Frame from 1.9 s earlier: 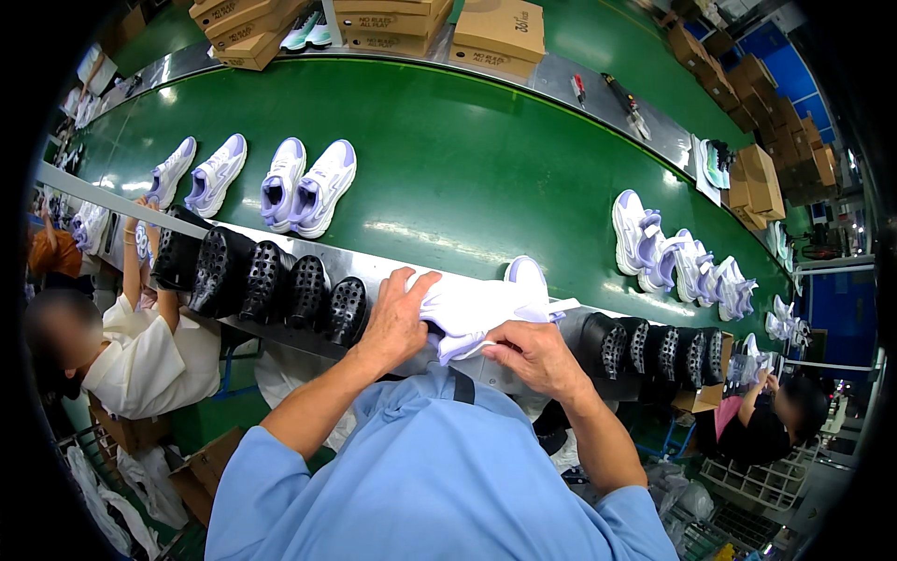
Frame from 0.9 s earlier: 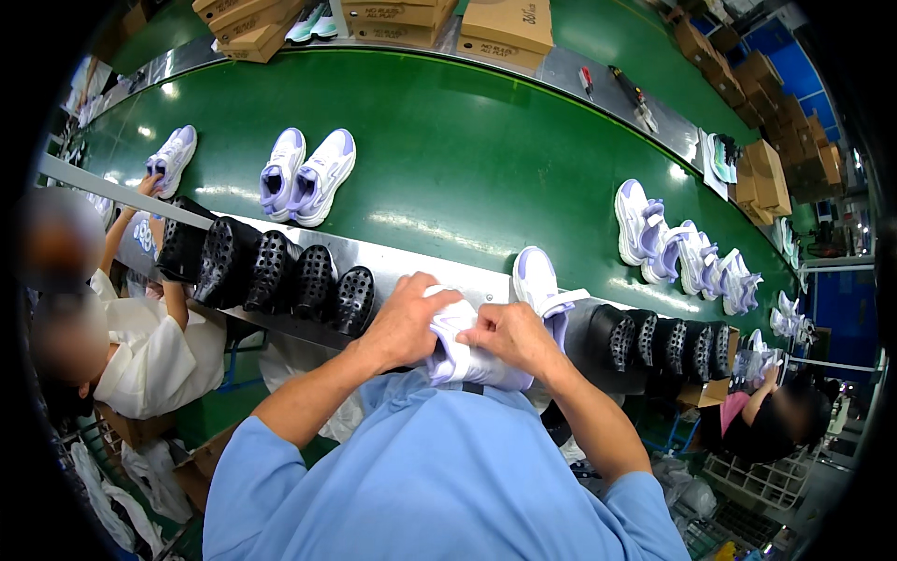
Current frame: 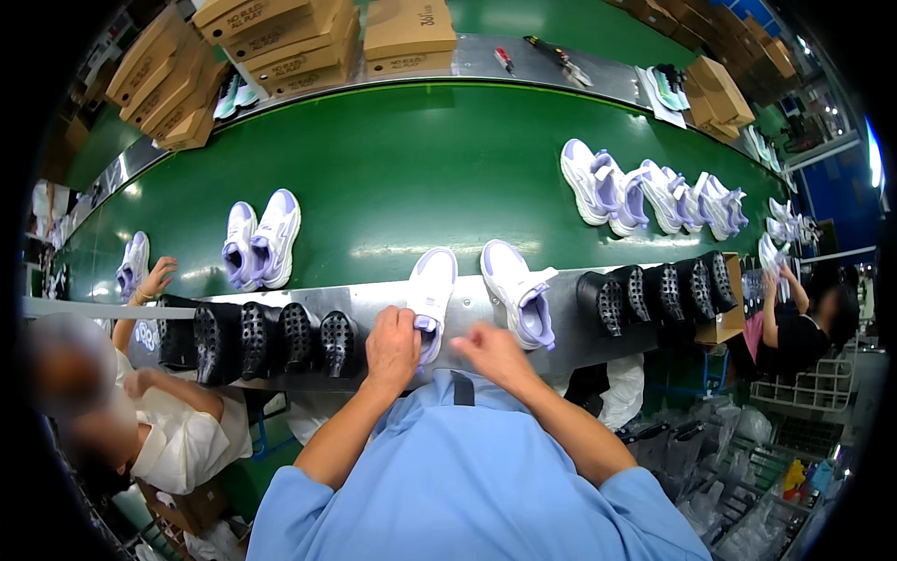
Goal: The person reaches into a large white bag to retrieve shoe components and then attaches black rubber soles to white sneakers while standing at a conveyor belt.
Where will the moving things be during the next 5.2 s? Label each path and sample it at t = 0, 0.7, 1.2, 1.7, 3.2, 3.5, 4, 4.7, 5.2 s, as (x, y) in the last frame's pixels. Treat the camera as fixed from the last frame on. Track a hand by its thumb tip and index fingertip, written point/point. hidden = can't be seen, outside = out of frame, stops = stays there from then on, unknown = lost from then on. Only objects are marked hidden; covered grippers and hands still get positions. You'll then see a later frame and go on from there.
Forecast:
white and lavender sneaker: (430, 297) (436, 301) (436, 301) (436, 301) (436, 301) (436, 301) (428, 295) (394, 249) (310, 214)
white and lavender sneaker: (516, 293) (516, 300) (508, 292) (490, 289) (485, 296) (487, 294) (476, 303) (442, 262) (352, 216)
white and lavender sneaker: (584, 181) (584, 181) (584, 181) (584, 181) (584, 181) (584, 181) (584, 181) (584, 181) (552, 175)
white and lavender sneaker: (622, 195) (622, 195) (622, 195) (622, 195) (622, 195) (622, 195) (622, 195) (622, 195) (587, 185)
left hand: (415, 329)/(412, 319) (484, 313)/(475, 313) (508, 326)/(489, 322) (477, 316)/(460, 321) (472, 324)/(467, 327) (469, 324)/(464, 314) (411, 360)/(420, 344) (427, 316)/(418, 296) (332, 285)/(333, 251)
right hand: (460, 341)/(477, 344) (508, 318)/(502, 304) (479, 329)/(487, 327) (468, 326)/(474, 334) (485, 323)/(488, 330) (485, 328)/(493, 326) (482, 333)/(490, 332) (566, 252)/(578, 221) (561, 217)/(567, 206)

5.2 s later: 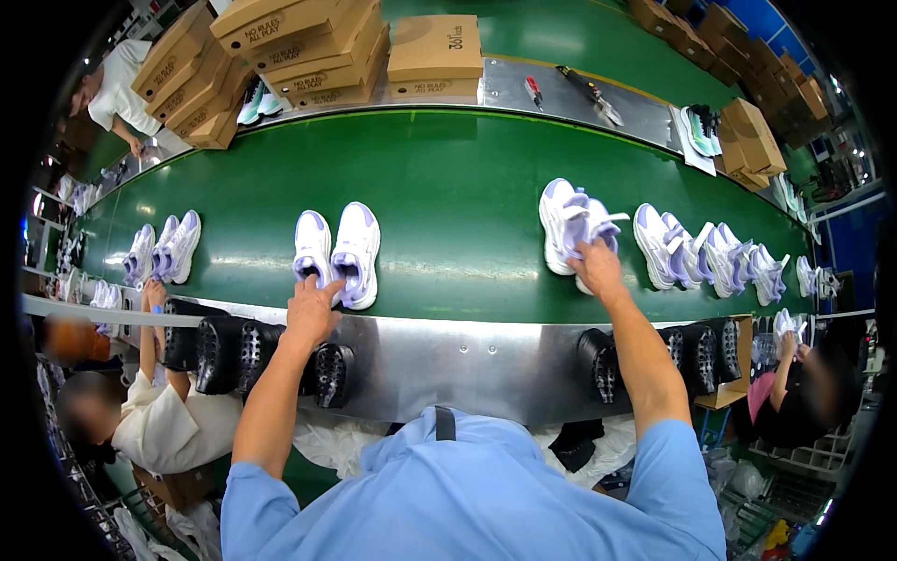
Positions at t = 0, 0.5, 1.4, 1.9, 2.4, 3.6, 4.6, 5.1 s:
white and lavender sneaker: (313, 250) (284, 262) stops
white and lavender sneaker: (355, 254) (325, 255) stops
white and lavender sneaker: (562, 224) (434, 339) stops
white and lavender sneaker: (597, 238) (480, 340) (487, 375) (500, 360) (496, 355) (501, 342) (467, 349) (489, 347)
black perforated plastic shoe insert: hidden hidden hidden (673, 360) (554, 378) hidden hidden hidden
black perforated plastic shoe insert: hidden hidden hidden hidden hidden hidden (237, 362) (419, 414)
left hand: (334, 315)/(337, 282) (444, 350)/(441, 297) (482, 337)/(472, 339) (483, 357)/(482, 351) (489, 350)/(481, 345) (475, 390)/(465, 347) (258, 396)/(233, 387) (426, 376)/(425, 356)
right hand: (571, 264)/(578, 253) (452, 396)/(459, 378) (500, 363)/(509, 361) (663, 377)/(687, 379) (565, 409)/(581, 412) (510, 364)/(523, 352) (464, 389)/(477, 387) (419, 412)/(424, 400)

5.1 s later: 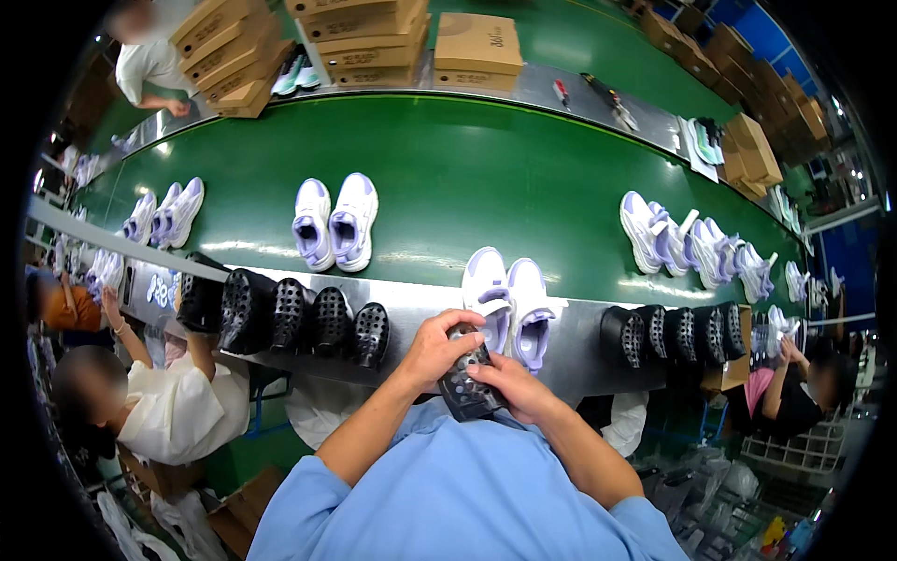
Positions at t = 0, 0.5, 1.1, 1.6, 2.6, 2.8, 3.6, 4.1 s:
white and lavender sneaker: (486, 295) (490, 295) (487, 298) (486, 305) (483, 310) (486, 311) (475, 310) (476, 325)
black perforated plastic shoe insert: (467, 373) (502, 350) hidden hidden hidden hidden hidden hidden
left hand: (477, 334)/(473, 316) (495, 295)/(485, 279) (505, 305)/(492, 306) (482, 331)/(477, 291) (461, 335)/(462, 312) (461, 335)/(464, 312) (469, 354)/(477, 342) (454, 352)/(452, 327)
right hand: (471, 368)/(470, 360) (514, 371)/(535, 370) (493, 332)/(495, 319) (499, 331)/(513, 313) (497, 327)/(499, 313) (501, 326)/(508, 324) (501, 326)/(505, 330) (499, 352)/(491, 337)

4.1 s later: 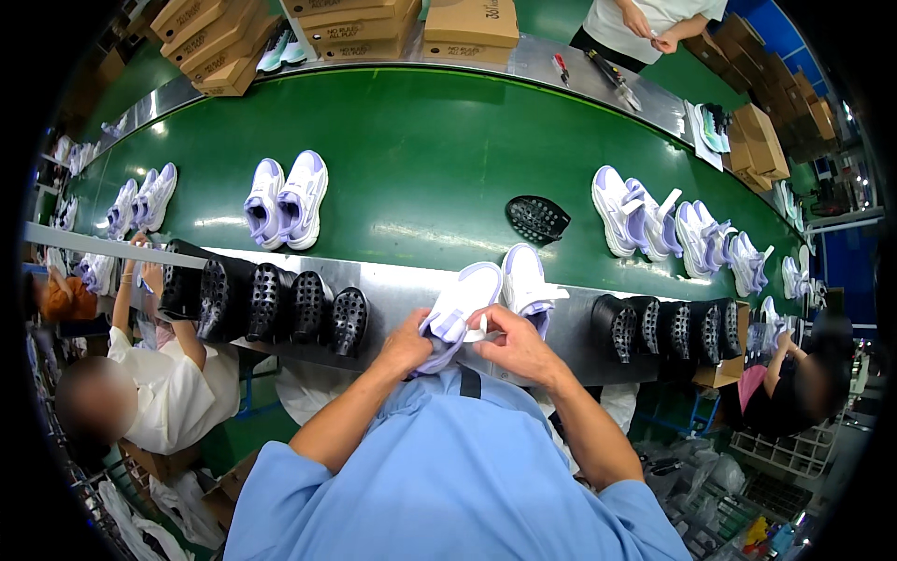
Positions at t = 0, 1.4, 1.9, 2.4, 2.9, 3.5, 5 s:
white and lavender sneaker: (458, 311) (451, 365) (449, 304) (457, 296) stops
left hand: (436, 337)/(435, 310) (431, 350)/(474, 324) (423, 339)/(425, 316) (437, 332)/(431, 319) (491, 318)/(483, 316) (500, 334)/(504, 317) (491, 325)/(476, 328)
right hand: (481, 342)/(473, 326) (456, 361)/(478, 365) (484, 337)/(497, 336) (458, 334)/(472, 335) (519, 331)/(532, 316) (510, 336)/(523, 327) (479, 336)/(486, 343)

